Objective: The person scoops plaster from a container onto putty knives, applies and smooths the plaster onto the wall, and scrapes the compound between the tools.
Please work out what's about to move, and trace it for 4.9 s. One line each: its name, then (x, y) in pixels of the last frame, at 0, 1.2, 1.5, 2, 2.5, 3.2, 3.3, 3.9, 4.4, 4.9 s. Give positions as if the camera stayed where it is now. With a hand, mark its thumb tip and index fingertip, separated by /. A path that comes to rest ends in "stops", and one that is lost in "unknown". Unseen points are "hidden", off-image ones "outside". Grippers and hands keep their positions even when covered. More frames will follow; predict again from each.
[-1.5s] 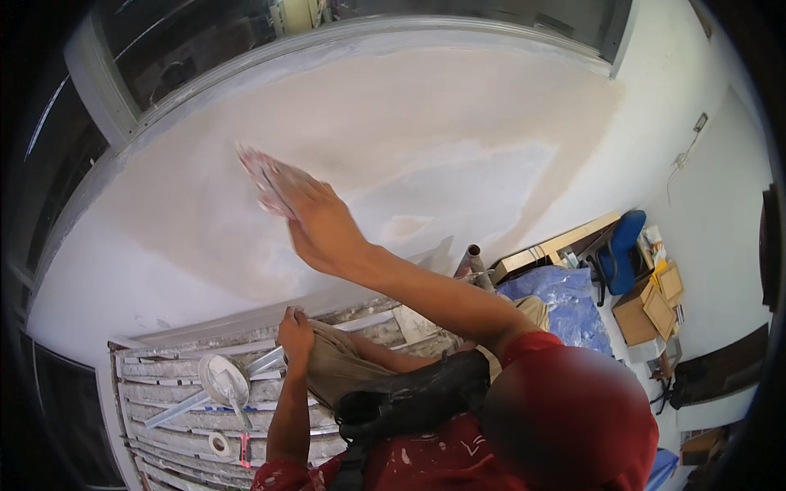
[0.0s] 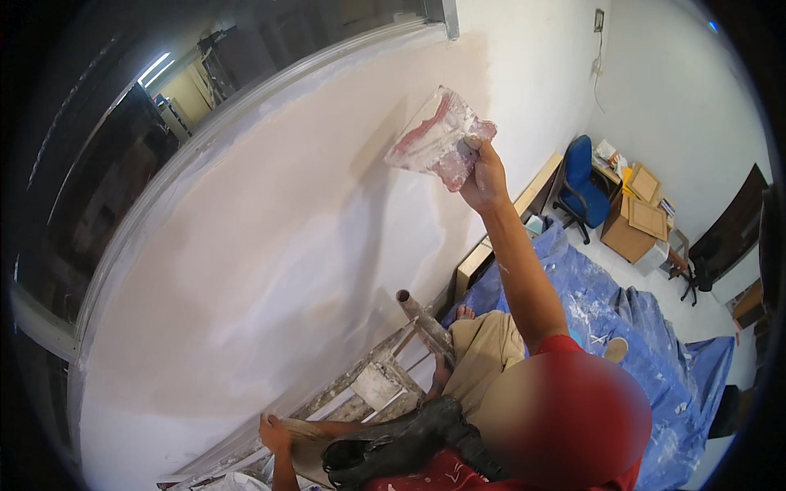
red plaster-stained plastic scraper: (437, 137) (480, 67) (407, 116) (431, 100) (431, 74) (465, 72) (406, 117) (463, 67) (502, 79) (434, 189)
right hand: (471, 137)/(453, 131) (485, 85)/(478, 64) (427, 132)/(415, 107) (432, 133)/(414, 108) (430, 110)/(412, 82) (475, 93)/(463, 66) (429, 133)/(413, 110) (464, 93)/(451, 64) (506, 93)/(505, 71) (450, 197)/(434, 182)

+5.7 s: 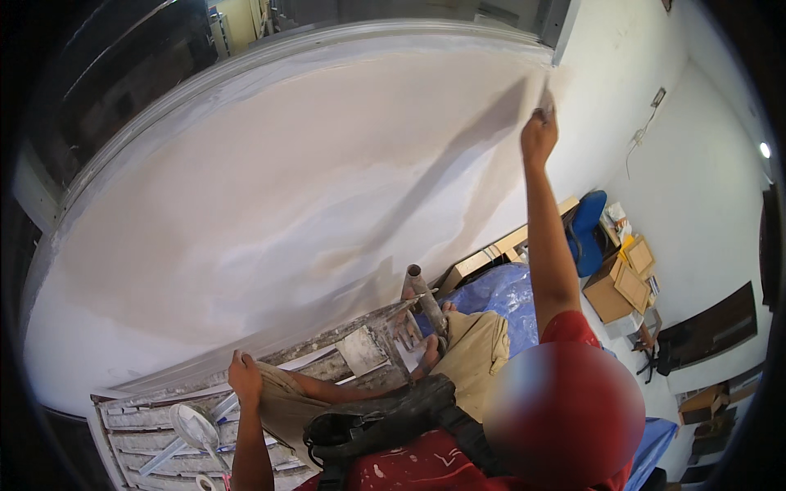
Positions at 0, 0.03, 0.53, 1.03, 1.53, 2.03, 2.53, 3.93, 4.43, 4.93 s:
red plaster-stained plastic scraper: (544, 96) (548, 95) (415, 139) (192, 256) (307, 258) (423, 101) (345, 165) (412, 154) (293, 145) (177, 363)
right hand: (538, 109)/(548, 89) (533, 107)/(543, 88) (414, 170)/(415, 151) (218, 270)/(197, 242) (376, 237)/(345, 225) (415, 128)/(430, 101) (346, 198)/(318, 171) (427, 179)/(428, 162) (273, 181)/(279, 140) (214, 345)/(199, 332)

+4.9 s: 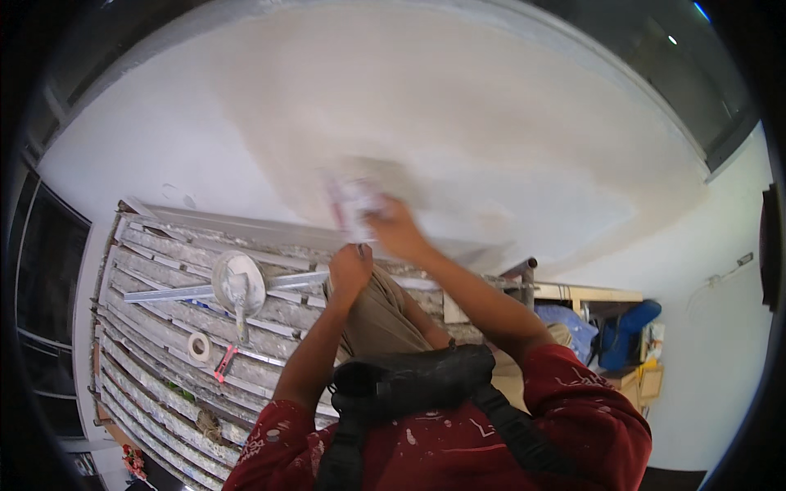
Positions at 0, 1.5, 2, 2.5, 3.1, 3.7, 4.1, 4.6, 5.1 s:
red plaster-stained plastic scraper: (354, 206) (463, 304) (479, 289) (451, 282) (432, 284) (425, 277) stops
white square plastic scraper: (454, 312) (454, 312) (454, 312) (454, 312) (454, 312) (454, 312) (469, 316) (485, 276) (449, 220)
left hand: (370, 247)/(361, 242) (494, 306)/(546, 247) (453, 272)/(489, 201) (456, 306)/(489, 245) (427, 274)/(442, 197) (430, 268)/(434, 170) (327, 130)/(295, 99) (487, 269)/(478, 259) (406, 226)/(413, 236)
right hand: (367, 216)/(359, 194) (465, 307)/(479, 295) (467, 302)/(473, 294) (463, 287)/(461, 286) (448, 312)/(460, 283) (458, 319)/(473, 289) (472, 322)/(482, 309) (504, 280)/(505, 277) (467, 236)/(465, 232)

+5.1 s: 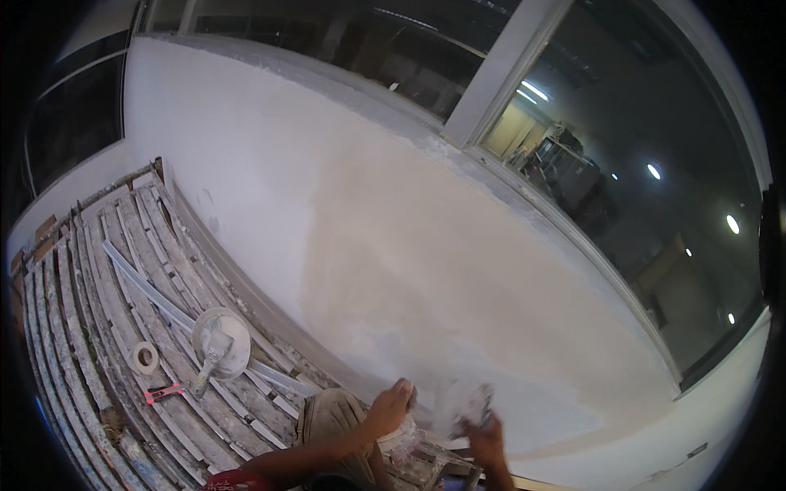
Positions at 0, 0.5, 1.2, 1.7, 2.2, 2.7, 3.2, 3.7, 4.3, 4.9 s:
white square plastic scraper: (457, 408) (522, 293) (523, 415) (416, 458) (410, 449) (401, 489) (412, 461) (413, 473) (408, 449) (441, 450)
metal putty knife: (212, 360) (212, 360) (212, 360) (212, 360) (212, 360) (212, 360) (212, 360) (212, 360) (205, 361) (477, 449)
red utility knife: (163, 393) (163, 393) (163, 393) (163, 393) (163, 393) (163, 386) (176, 387) (178, 394) (185, 407) (196, 423)
left hand: (406, 390)/(405, 399) (430, 376)/(422, 370) (462, 442)/(464, 433) (416, 459)/(413, 451) (226, 403)/(225, 397) (165, 398)/(158, 383) (189, 398)/(178, 383) (178, 401)/(166, 383) (189, 376)/(177, 368) (442, 470)/(436, 452)
right hand: (456, 419)/(453, 413) (528, 310)/(532, 283) (534, 431)/(529, 410) (423, 474)/(427, 460) (437, 465)/(428, 458) outside (433, 479)/(432, 471) (428, 489)/(429, 477) (427, 467)/(431, 453) (447, 474)/(455, 461)

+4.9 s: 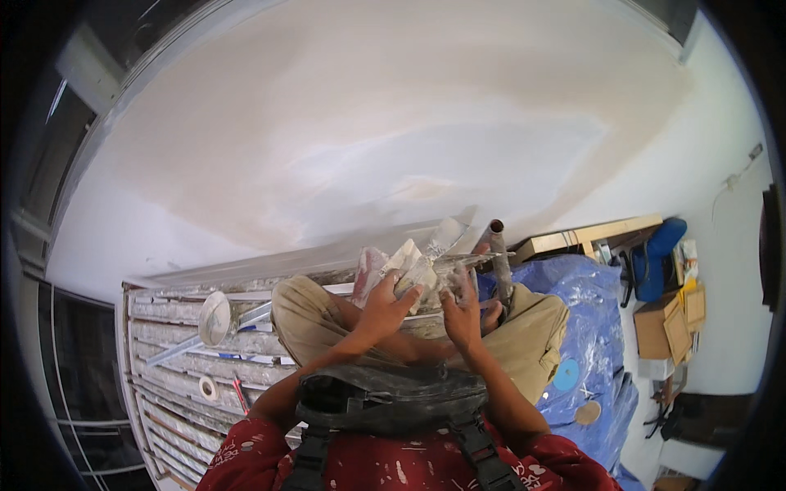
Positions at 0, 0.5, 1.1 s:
white square plastic scraper: (408, 270) (415, 294) (420, 281)
metal putty knife: (442, 245) (484, 274) (447, 301)
right hand: (443, 290)/(446, 269) (486, 303)/(490, 280) (462, 330)/(460, 309)

